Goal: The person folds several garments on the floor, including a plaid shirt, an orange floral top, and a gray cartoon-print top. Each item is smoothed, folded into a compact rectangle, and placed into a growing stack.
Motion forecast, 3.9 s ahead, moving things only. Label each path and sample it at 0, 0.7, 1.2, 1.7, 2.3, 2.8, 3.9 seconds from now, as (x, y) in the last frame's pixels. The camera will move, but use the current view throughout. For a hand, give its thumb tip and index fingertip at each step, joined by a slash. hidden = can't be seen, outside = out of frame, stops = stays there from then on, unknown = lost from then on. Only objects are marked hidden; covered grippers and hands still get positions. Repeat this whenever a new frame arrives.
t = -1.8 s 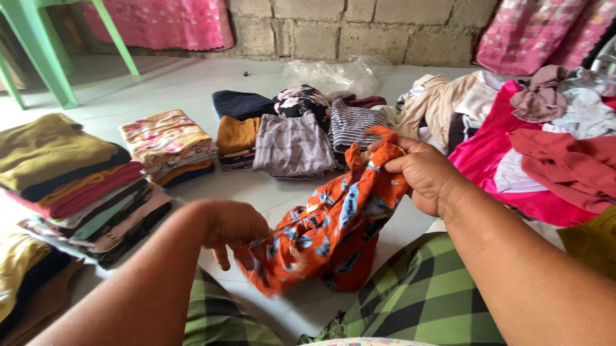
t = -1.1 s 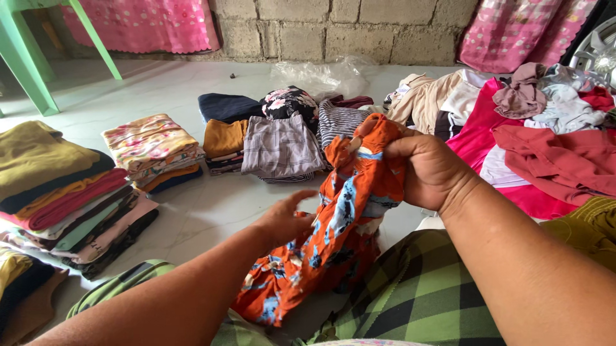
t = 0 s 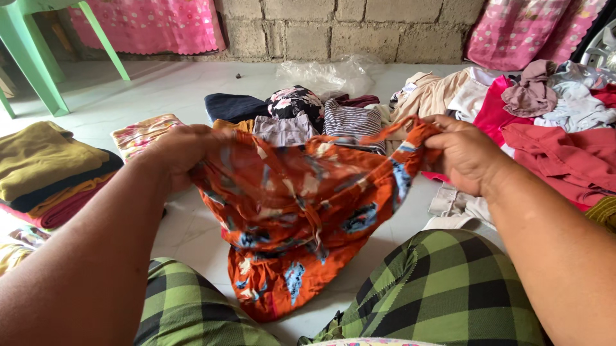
orange floral top: (298, 211) (324, 218) (338, 238) (346, 232) (344, 217) (322, 200) (316, 239)
left hand: (228, 140)/(233, 144) (220, 168)/(231, 168) (279, 221)/(288, 214) (315, 242)/(325, 238) (255, 220)/(258, 228) (220, 169)/(230, 168) (299, 165)/(297, 174)
right hand: (424, 142)/(412, 125) (434, 116)/(416, 121) (392, 125)/(380, 133) (401, 117)/(383, 131) (435, 110)/(415, 113) (427, 148)/(431, 146) (405, 187)/(394, 179)

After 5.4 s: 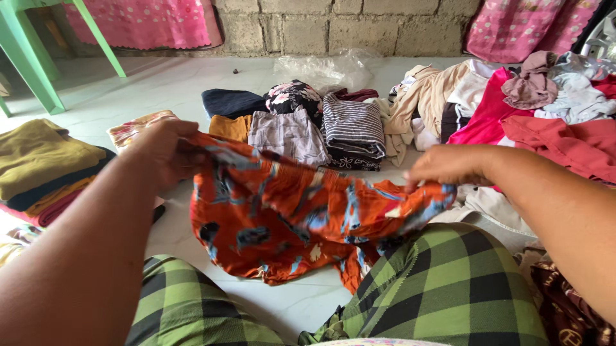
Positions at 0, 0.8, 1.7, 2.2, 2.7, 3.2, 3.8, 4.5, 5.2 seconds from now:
orange floral top: (303, 211) (296, 173) (301, 237) (293, 185) (296, 191) (312, 199) (309, 201) (302, 208) (301, 215)
left hand: (197, 127)/(201, 135) (149, 78)/(153, 88) (325, 158)/(311, 139) (270, 86)/(277, 81) (241, 99)/(255, 96) (234, 118)/(246, 119) (228, 132)/(234, 124) (230, 159)/(233, 139) (225, 138)/(224, 147)
right hand: (407, 179)/(411, 191) (445, 121)/(445, 111) (342, 106)/(320, 126) (340, 198)/(338, 170) (357, 137)/(350, 135) (364, 134)/(346, 144) (385, 118)/(380, 105) (377, 158)/(363, 138) (369, 127)/(367, 132)

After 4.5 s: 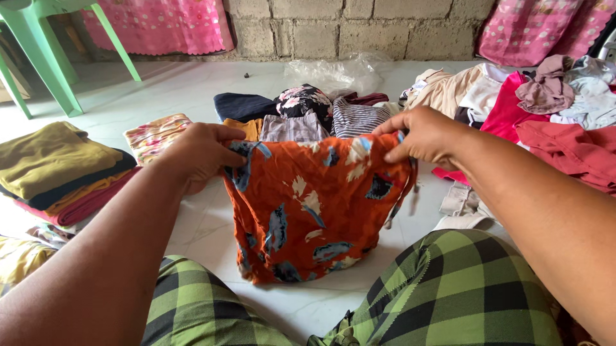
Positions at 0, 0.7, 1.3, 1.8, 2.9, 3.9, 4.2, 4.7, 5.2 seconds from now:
orange floral top: (313, 207) (311, 214) (314, 210) (320, 222) (318, 219) (317, 218) (317, 220) (320, 224) (321, 224)
left hand: (243, 158)/(246, 139) (239, 138)/(237, 146) (246, 236)/(247, 231) (264, 209)/(261, 209) (270, 207)/(263, 210) (298, 214)/(290, 202) (261, 204)/(250, 199) (267, 215)/(257, 207) (271, 210)/(255, 211)
right hand: (387, 158)/(373, 139) (379, 128)/(377, 132) (386, 209)/(374, 202) (368, 195)/(365, 188) (356, 195)/(360, 193) (345, 205)/(351, 208) (347, 204)/(348, 215) (354, 210)/(369, 190) (347, 208)/(359, 194)

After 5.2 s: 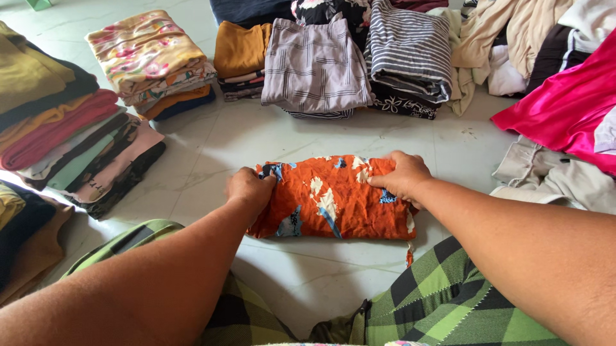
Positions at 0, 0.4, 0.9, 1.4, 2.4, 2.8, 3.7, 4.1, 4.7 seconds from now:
orange floral top: (334, 198) (332, 201) (319, 176) (339, 204) (339, 247) (332, 219) (325, 191) (311, 200) (314, 210)
left hand: (271, 176)/(252, 174) (278, 184)/(268, 197) (239, 149)/(266, 151) (239, 194)/(245, 196) (330, 191)/(336, 197) (284, 166)/(301, 179) (232, 214)/(224, 206) (291, 218)/(289, 172) (276, 198)/(264, 179)
right hand: (370, 182)/(387, 162) (370, 185)/(385, 200) (377, 155)/(351, 160) (373, 195)/(371, 185) (327, 222)/(326, 197) (363, 186)/(368, 170) (430, 184)/(431, 182) (414, 185)/(425, 165) (420, 195)/(422, 171)

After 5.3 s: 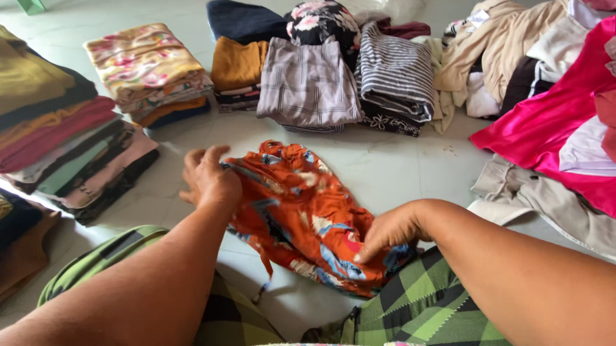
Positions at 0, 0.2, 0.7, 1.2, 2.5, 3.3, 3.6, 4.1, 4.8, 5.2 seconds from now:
orange floral top: (310, 216) (310, 220) (313, 233) (329, 232) (338, 158) (329, 210) (328, 196) (323, 184) (323, 181) (328, 171)
left hand: (232, 176)/(230, 156) (249, 178)/(245, 154) (299, 177)/(308, 192) (281, 172)/(289, 177) (146, 42)/(145, 15) (194, 217)/(193, 217) (204, 178)/(208, 186) (248, 161)/(243, 142) (247, 146)/(243, 149) (246, 123)/(237, 118)
right hand: (363, 254)/(369, 251) (342, 203)/(352, 193) (307, 196)/(304, 197) (352, 155)/(349, 159) (525, 67)/(529, 46) (477, 210)/(472, 214) (468, 182)/(457, 183) (394, 163)/(399, 143) (399, 147)/(402, 143) (405, 126)/(412, 115)

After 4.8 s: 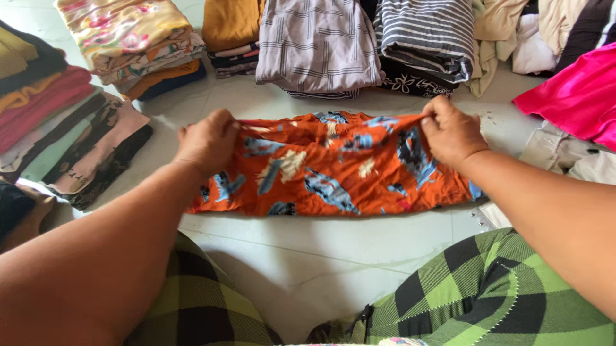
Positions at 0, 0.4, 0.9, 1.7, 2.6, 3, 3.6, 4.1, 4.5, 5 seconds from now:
orange floral top: (329, 165) (334, 154) (335, 168) (319, 177) (291, 193) (294, 193) (288, 191) (335, 195) (347, 211) (299, 201)
left hand: (237, 126)/(233, 130) (234, 97)/(223, 92) (231, 171)/(201, 146) (356, 232)/(355, 188) (317, 184)/(301, 177) (285, 184)/(270, 172) (340, 208)/(329, 174) (357, 164)/(371, 168) (322, 174)/(324, 186) (262, 176)/(255, 169)
right hand: (423, 122)/(426, 116) (430, 95)/(439, 80) (424, 172)/(444, 151) (452, 168)/(445, 169) (396, 154)/(404, 142) (353, 180)/(364, 134) (356, 181)/(384, 148) (380, 157)/(391, 145) (336, 212)/(339, 175) (325, 240)/(315, 191)

